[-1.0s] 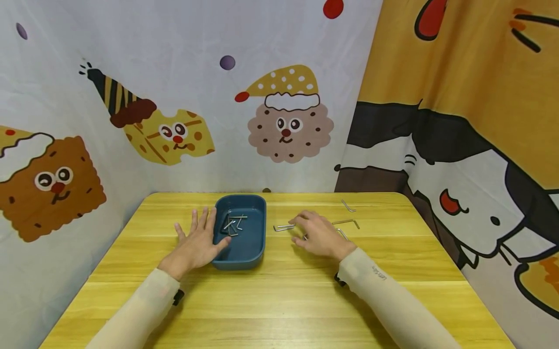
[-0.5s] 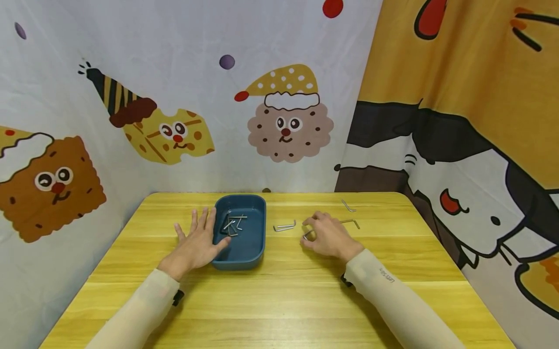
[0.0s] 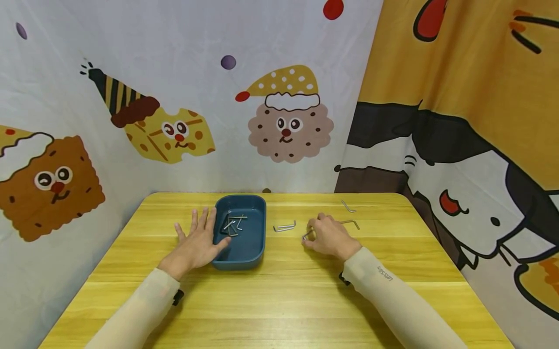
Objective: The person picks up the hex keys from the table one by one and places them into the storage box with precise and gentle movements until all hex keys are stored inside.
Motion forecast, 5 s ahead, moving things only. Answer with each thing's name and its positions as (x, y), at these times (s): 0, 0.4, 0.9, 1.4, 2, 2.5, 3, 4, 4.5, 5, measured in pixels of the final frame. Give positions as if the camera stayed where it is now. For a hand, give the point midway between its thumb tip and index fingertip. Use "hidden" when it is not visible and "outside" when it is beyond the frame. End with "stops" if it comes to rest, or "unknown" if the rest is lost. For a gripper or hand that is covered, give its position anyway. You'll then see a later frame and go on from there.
silver hex key: (307, 235) (305, 234) (301, 234) (299, 236) (299, 237) (295, 238) (295, 239) (275, 229) (254, 226) (232, 223)
right hand: (307, 239) (306, 239) (299, 239) (296, 241) (299, 241) (296, 238) (293, 242) (274, 228) (251, 226) (237, 224)

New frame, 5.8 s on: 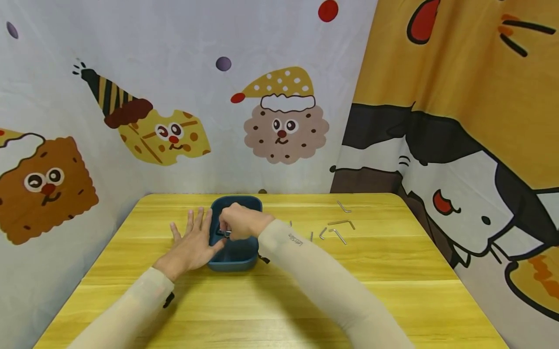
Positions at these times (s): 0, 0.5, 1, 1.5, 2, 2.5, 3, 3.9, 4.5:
silver hex key: (226, 234) (234, 249) stops
silver hex key: (278, 230) (278, 230) (278, 230) (278, 230) (278, 230) (278, 230) (277, 231) (283, 244) (282, 248)
right hand: (227, 236) (225, 231) (233, 227) (263, 221) (281, 225) (287, 234) (280, 238) (282, 248) (283, 249)

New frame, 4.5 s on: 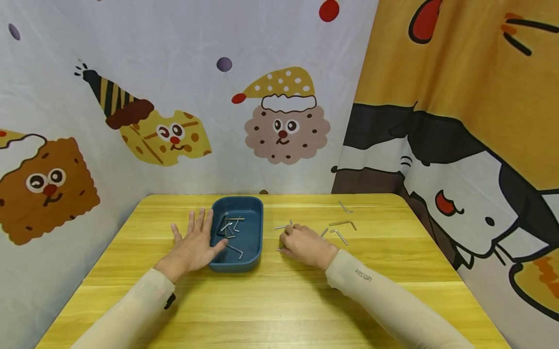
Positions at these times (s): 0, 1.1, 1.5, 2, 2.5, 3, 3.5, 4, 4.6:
silver hex key: (283, 249) (282, 246) (279, 239) (276, 233) (265, 227) (252, 223) (239, 220) (229, 217) (226, 219)
right hand: (284, 250) (282, 246) (278, 238) (273, 231) (262, 227) (247, 222) (234, 219) (225, 218) (221, 219)

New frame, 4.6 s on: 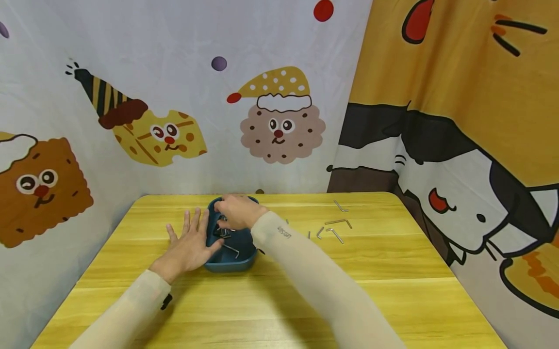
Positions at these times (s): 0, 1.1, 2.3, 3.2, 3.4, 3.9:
right hand: (217, 219) (228, 229) (300, 228) (334, 229) stops

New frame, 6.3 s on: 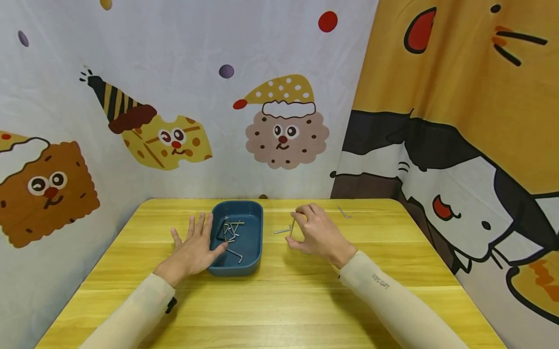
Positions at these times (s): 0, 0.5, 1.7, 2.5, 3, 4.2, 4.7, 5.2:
long brass-toned hex key: (293, 227) (277, 226) (242, 219) (232, 221) (228, 225) hidden hidden hidden
right hand: (291, 227) (274, 227) (240, 219) (229, 220) (226, 224) (233, 220) (263, 231) (300, 239)

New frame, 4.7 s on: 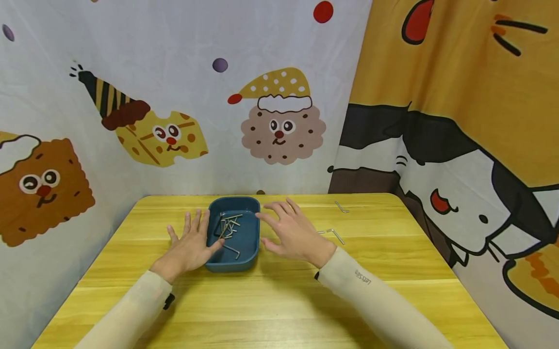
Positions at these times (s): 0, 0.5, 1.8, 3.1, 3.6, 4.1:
right hand: (259, 228) (296, 236) (338, 241) (334, 246) stops

